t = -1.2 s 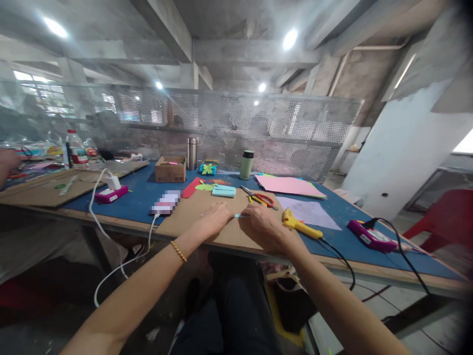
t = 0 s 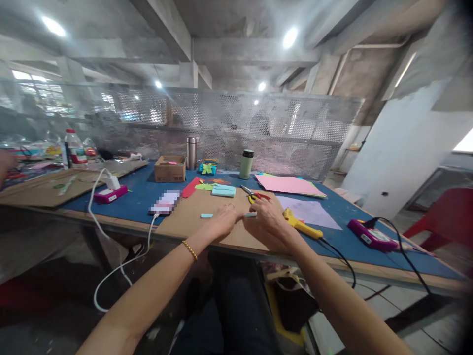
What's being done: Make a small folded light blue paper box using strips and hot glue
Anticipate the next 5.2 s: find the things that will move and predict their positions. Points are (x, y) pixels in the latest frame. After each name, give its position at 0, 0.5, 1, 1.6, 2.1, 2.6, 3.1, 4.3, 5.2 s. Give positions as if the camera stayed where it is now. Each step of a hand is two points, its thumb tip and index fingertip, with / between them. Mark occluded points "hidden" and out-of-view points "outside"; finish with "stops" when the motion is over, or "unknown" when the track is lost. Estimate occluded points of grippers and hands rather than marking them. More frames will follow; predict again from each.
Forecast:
light blue paper strip: (228, 215) (232, 215) (230, 214) (226, 217) (229, 218) (232, 219) (230, 216) (227, 209) (263, 194)
left hand: (237, 217)/(244, 217) (214, 219)/(220, 217) (210, 212)/(207, 214) (223, 213)/(219, 216) (229, 217)/(222, 222) (225, 214)/(221, 219) (211, 208)/(207, 212) (207, 197)/(205, 197) (226, 197)/(226, 191)
right hand: (257, 213)/(250, 215) (257, 215)/(251, 220) (257, 215)/(251, 219) (228, 217)/(230, 225) (229, 218)/(233, 227) (241, 220)/(248, 230) (253, 219)/(257, 227) (250, 213)/(256, 226) (287, 208)/(283, 215)

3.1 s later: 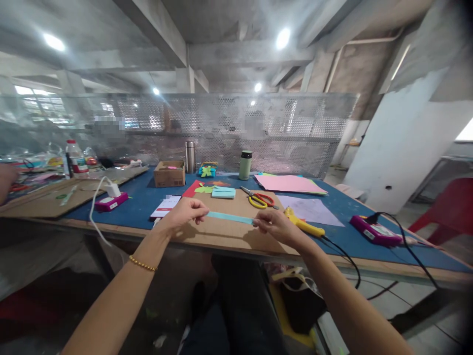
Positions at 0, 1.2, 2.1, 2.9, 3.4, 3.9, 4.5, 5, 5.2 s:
light blue paper strip: (230, 218) (226, 212) (261, 195) (254, 189) (252, 196) stops
folded light blue paper box: (224, 192) (224, 192) (228, 192) (220, 199) (217, 203) (220, 209) (223, 215) stops
left hand: (210, 210)/(206, 215) (205, 200)/(204, 200) (226, 199)/(226, 193) (223, 204)/(228, 200) (220, 211)/(227, 205) (214, 221)/(230, 213) (206, 221)/(222, 211) (200, 222)/(220, 213) (204, 219)/(217, 211)
right hand: (253, 220)/(257, 228) (250, 214)/(256, 227) (286, 207)/(283, 215) (271, 196)/(267, 200) (269, 192)/(270, 193) (250, 208)/(248, 215) (246, 212)/(241, 211) (239, 217)/(228, 213) (240, 220)/(229, 218)

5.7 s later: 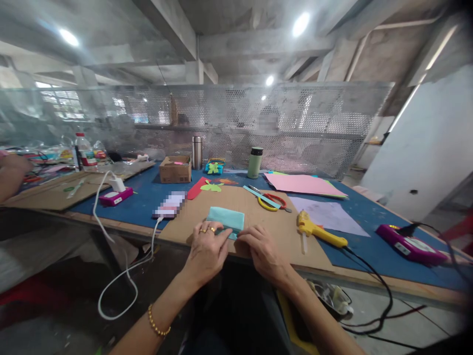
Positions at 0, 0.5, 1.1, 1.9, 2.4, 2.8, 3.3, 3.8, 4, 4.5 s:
yellow hot glue gun: (316, 231) (314, 232) (312, 227) (270, 232) (266, 232) (267, 233) stops
right hand: (248, 243)/(234, 246) (321, 237)/(318, 231) (314, 231)/(314, 232) (277, 242)/(273, 254) (274, 240)/(273, 256) (273, 240)/(272, 256) (274, 241)/(272, 256) (275, 240)/(273, 257) (274, 239)/(274, 257) (279, 241)/(273, 254)

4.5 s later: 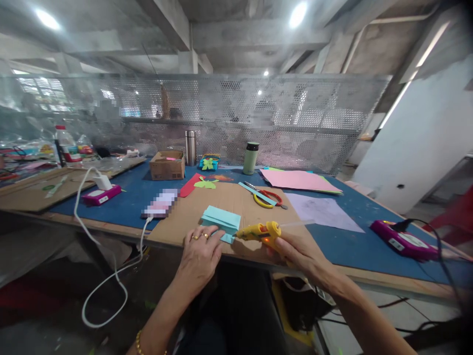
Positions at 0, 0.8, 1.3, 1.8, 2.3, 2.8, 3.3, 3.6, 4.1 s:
light blue paper strip: (256, 193) (256, 193) (256, 193) (256, 193) (259, 192) (255, 191) (261, 203) (262, 210) (259, 209)
yellow hot glue gun: (266, 232) (286, 227) (345, 205) (322, 207) (327, 210) stops
right hand: (276, 240)/(269, 253) (294, 234)/(283, 245) (336, 212)/(311, 218) (321, 209)/(323, 208) (274, 191)/(274, 197) (263, 195)/(267, 196) (286, 208)/(282, 211) (276, 212)/(276, 219) (265, 208)/(263, 212)

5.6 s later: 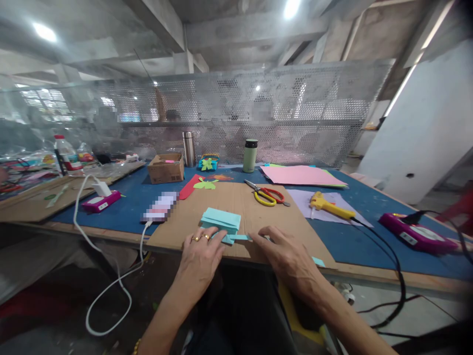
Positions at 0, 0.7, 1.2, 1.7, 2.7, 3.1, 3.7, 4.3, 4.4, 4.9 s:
right hand: (265, 245)/(249, 236) (261, 247)/(247, 241) (259, 248)/(246, 243) (258, 247)/(246, 244) (259, 247)/(247, 244) (265, 247)/(253, 234) (238, 264)/(236, 250) (238, 261)/(236, 250) (238, 261)/(235, 250) (235, 256)/(233, 245)

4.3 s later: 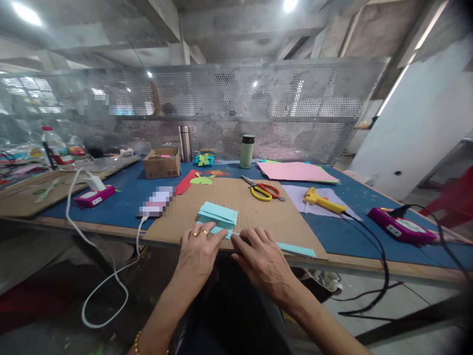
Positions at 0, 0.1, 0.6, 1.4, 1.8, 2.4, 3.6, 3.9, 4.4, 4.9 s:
right hand: (235, 253)/(233, 242) (235, 253)/(232, 242) (232, 248)/(230, 237) (231, 247)/(229, 238) (231, 246)/(229, 237) (229, 248)/(227, 235) (233, 249)/(230, 238) (234, 249)/(230, 238) (233, 249)/(225, 231) (233, 248)/(227, 230)

